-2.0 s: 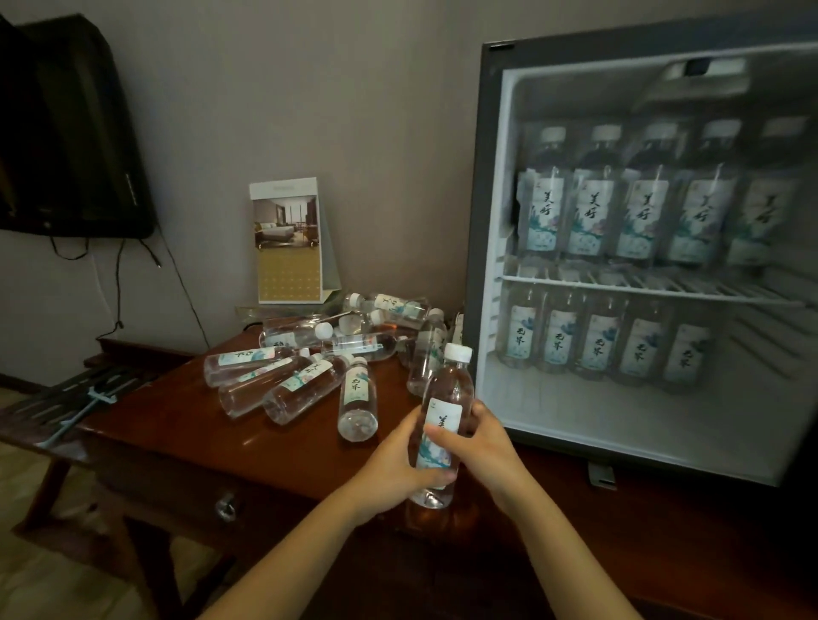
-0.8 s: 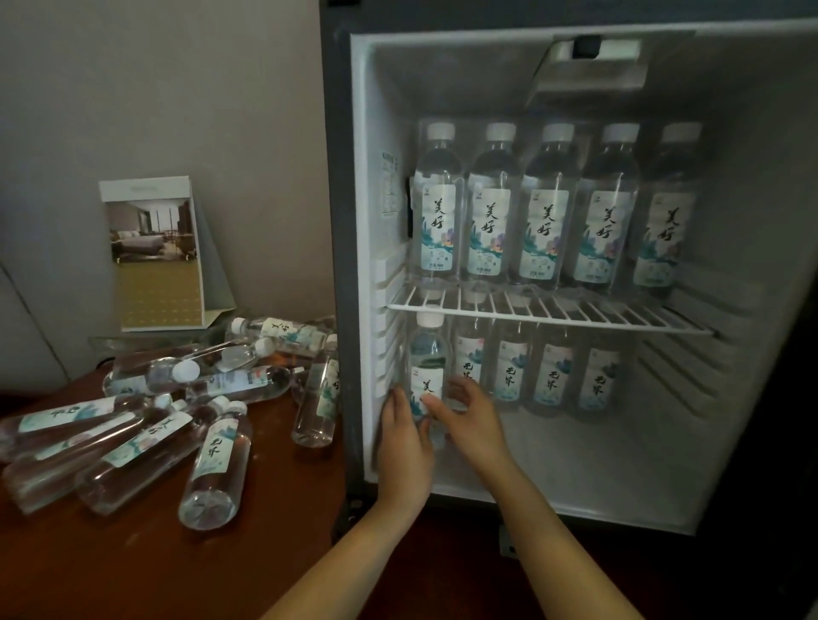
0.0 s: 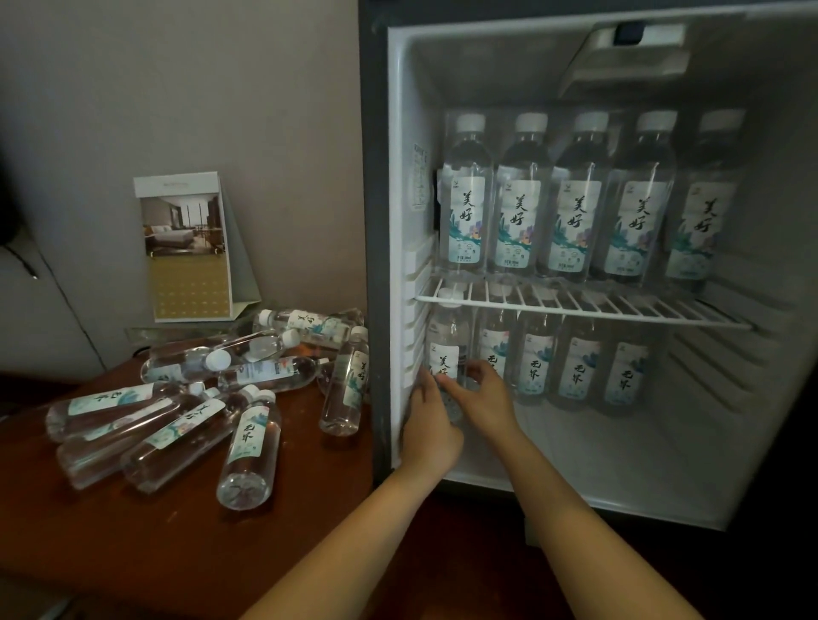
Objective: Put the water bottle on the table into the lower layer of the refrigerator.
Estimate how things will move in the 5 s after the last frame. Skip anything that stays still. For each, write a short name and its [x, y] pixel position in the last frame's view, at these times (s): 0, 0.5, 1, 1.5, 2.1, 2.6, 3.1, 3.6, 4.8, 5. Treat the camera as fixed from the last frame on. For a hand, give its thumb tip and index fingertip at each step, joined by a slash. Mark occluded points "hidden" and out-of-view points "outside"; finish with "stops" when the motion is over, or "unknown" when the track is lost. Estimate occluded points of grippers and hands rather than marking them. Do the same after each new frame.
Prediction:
clear water bottle with white cap: [346, 382] [346, 382] [346, 382] [346, 382] [346, 382] [346, 382] [340, 401] [312, 365] [519, 390] [521, 385]
left hand: [445, 414]/[421, 358] [455, 444]/[442, 385] [426, 450]/[440, 416] [231, 507]/[251, 488] [288, 472]/[290, 438] [324, 393]/[318, 383] [334, 397]/[325, 410] [297, 389]/[296, 378] [513, 429]/[493, 376] [520, 419]/[498, 368]
right hand: [437, 374]/[460, 363] [447, 393]/[464, 385] [445, 391]/[441, 392] [348, 455]/[332, 469] [321, 413]/[333, 398] [359, 390]/[366, 389] [343, 405]/[353, 389] [315, 396]/[328, 367] [505, 441]/[517, 389] [509, 426]/[520, 380]

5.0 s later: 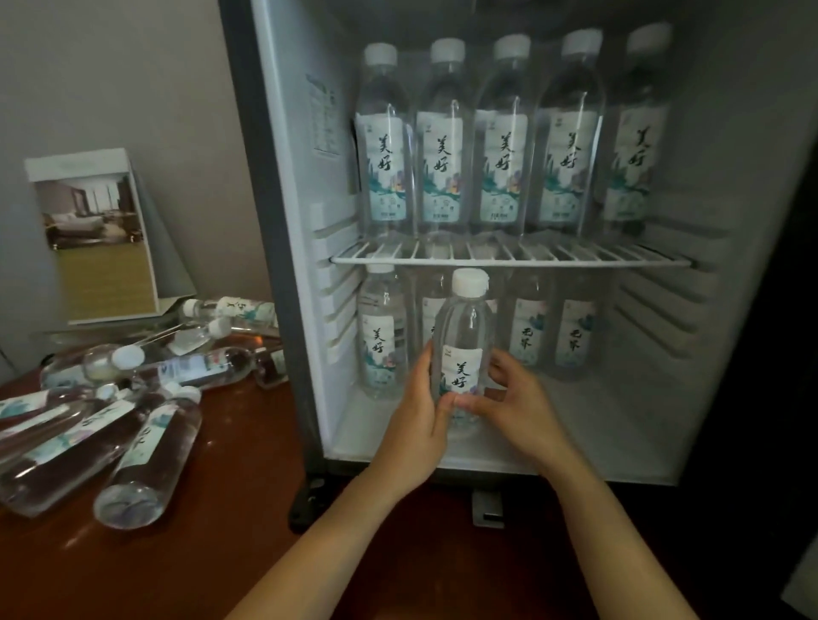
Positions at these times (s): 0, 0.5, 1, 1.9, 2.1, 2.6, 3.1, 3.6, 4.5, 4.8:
clear water bottle with white cap: [463, 352] [442, 335] [434, 329] [431, 336] stops
clear water bottle with white cap: [70, 454] [70, 454] [70, 454] [70, 454] [70, 454] [64, 457] outside [11, 430] [446, 368] [492, 357]
left hand: [460, 387]/[437, 335] [418, 389]/[415, 348] [413, 390]/[413, 349] [211, 389]/[218, 413] [82, 446]/[78, 425] [60, 475]/[32, 463] outside [22, 549]/outside [487, 457]/[406, 334] [538, 425]/[459, 322]
right hand: [450, 397]/[461, 346] [432, 368]/[456, 332] [421, 360]/[451, 319] [259, 372]/[272, 395] [99, 429]/[105, 433] [58, 455]/[70, 458] outside/[32, 481] outside/[79, 366] [439, 401]/[471, 320] [486, 385]/[517, 317]

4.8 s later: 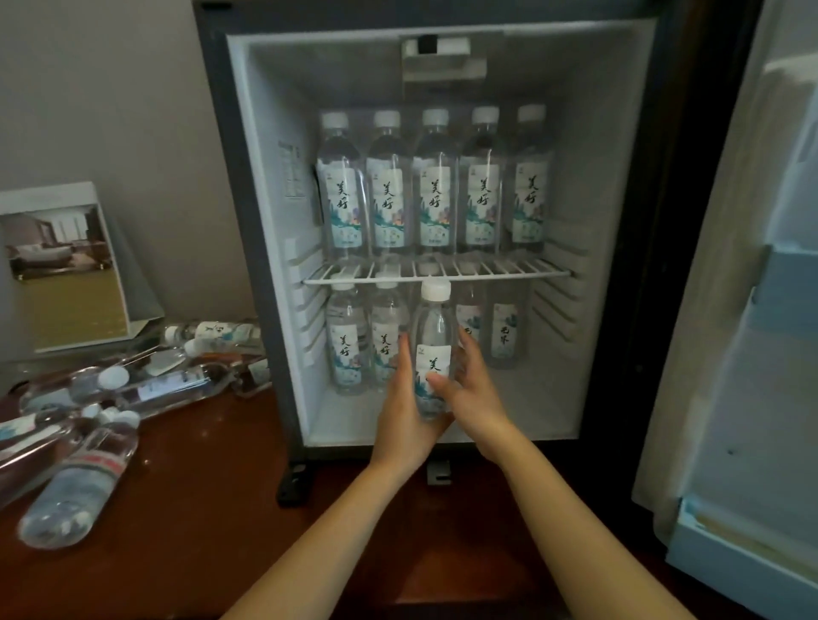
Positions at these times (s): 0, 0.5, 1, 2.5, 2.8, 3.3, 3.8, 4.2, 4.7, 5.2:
clear water bottle with white cap: [433, 352] [434, 343] [428, 335] hidden hidden hidden hidden [429, 337] stops
clear water bottle with white cap: [32, 458] [32, 458] [32, 458] [32, 458] [63, 461] [58, 499] [104, 471] [140, 458] [138, 460] [137, 473]
clear water bottle with white cap: [19, 428] [19, 428] [19, 428] [19, 428] [19, 428] [19, 428] outside [5, 518] [2, 470] [34, 464]
left hand: [469, 399]/[407, 326] [432, 375]/[414, 334] [415, 382]/[411, 342] outside [12, 497]/outside outside outside outside [44, 463]/outside [42, 533]/outside
right hand: [430, 373]/[451, 319] [432, 356]/[444, 321] [426, 347]/[442, 320] outside outside/[15, 478] outside/[49, 488] [26, 498]/[127, 413] [76, 507]/[124, 415] [88, 504]/[135, 424] [79, 519]/[133, 434]

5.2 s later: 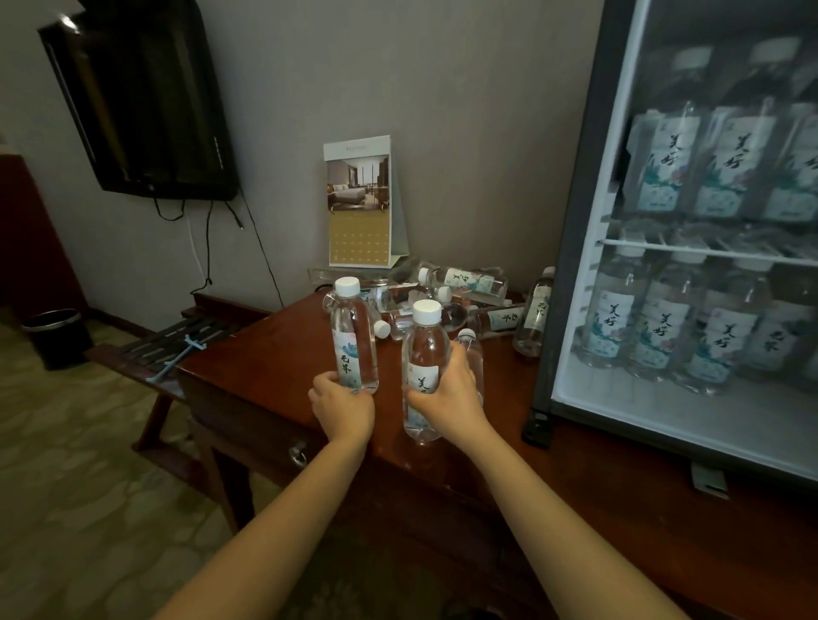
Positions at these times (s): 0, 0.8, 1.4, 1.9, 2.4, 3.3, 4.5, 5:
clear water bottle with white cap: [424, 372] [651, 379] outside [809, 341] [795, 336] stops
left hand: [362, 391]/[335, 373] [657, 436]/[626, 360] outside/[798, 352] [758, 394]/[767, 346] [752, 403]/[760, 364] [436, 363]/[455, 350] [436, 301]/[444, 299] [438, 304]/[449, 306]
right hand: [398, 391]/[431, 342] [626, 405]/[660, 358] [808, 388]/outside [786, 362]/[801, 336] [774, 358]/[796, 356] [490, 341]/[491, 363] [475, 292]/[490, 267] [459, 304]/[489, 280]

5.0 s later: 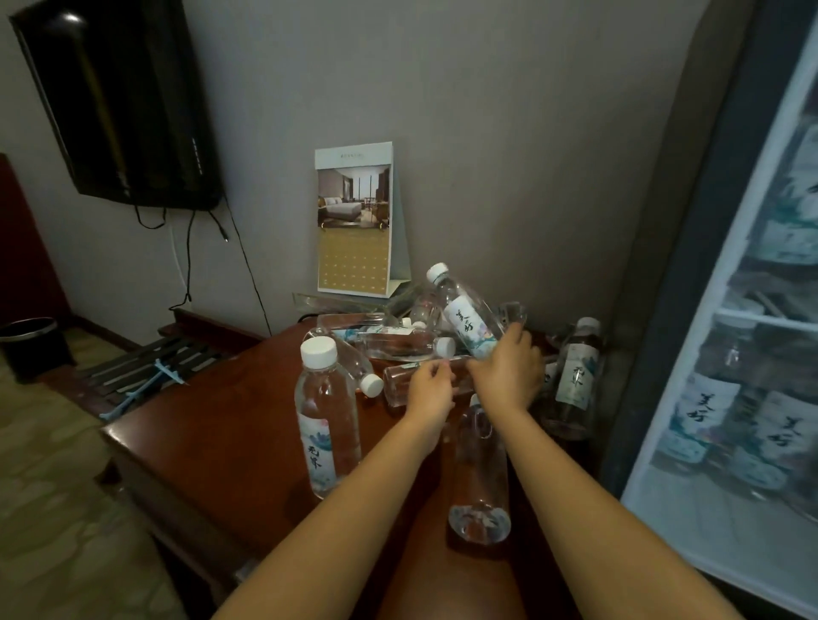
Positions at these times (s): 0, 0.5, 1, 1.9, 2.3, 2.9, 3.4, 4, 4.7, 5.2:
clear water bottle with white cap: [468, 317] [485, 363] [690, 507] outside outside outside outside outside stops
clear water bottle with white cap: [478, 476] [478, 476] [478, 476] [478, 476] [478, 476] [478, 476] [478, 476] [478, 476] [526, 460] [478, 520]
left hand: [446, 362]/[460, 364] [479, 376]/[455, 336] [657, 518]/[631, 424] outside outside outside outside [599, 509]/[652, 498] [456, 555]/[453, 476] [442, 509]/[447, 475]
right hand: [472, 360]/[512, 329] [445, 419]/[497, 385] [647, 574]/[676, 450] outside outside outside outside [739, 532]/[722, 514] [480, 488]/[537, 449] [476, 534]/[532, 480]

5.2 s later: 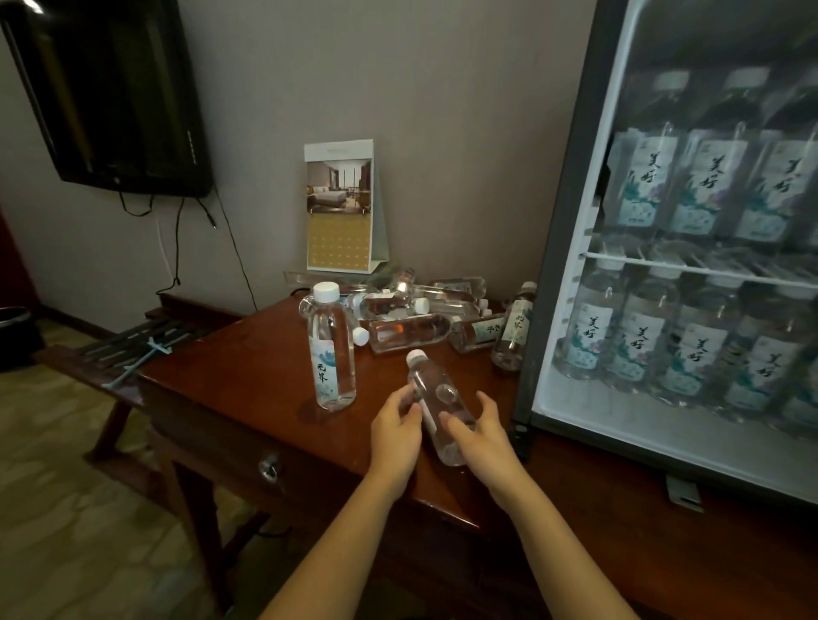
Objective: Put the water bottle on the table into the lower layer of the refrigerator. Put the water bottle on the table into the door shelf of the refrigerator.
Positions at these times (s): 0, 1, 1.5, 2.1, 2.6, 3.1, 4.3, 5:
clear water bottle with white cap: [442, 409] [466, 386] [578, 404] hidden hidden hidden hidden hidden
left hand: [416, 403]/[420, 382] [464, 428]/[444, 372] [567, 394]/[592, 408] unknown
right hand: [439, 410]/[480, 383] [454, 436]/[477, 385] [557, 468]/[588, 396] unknown

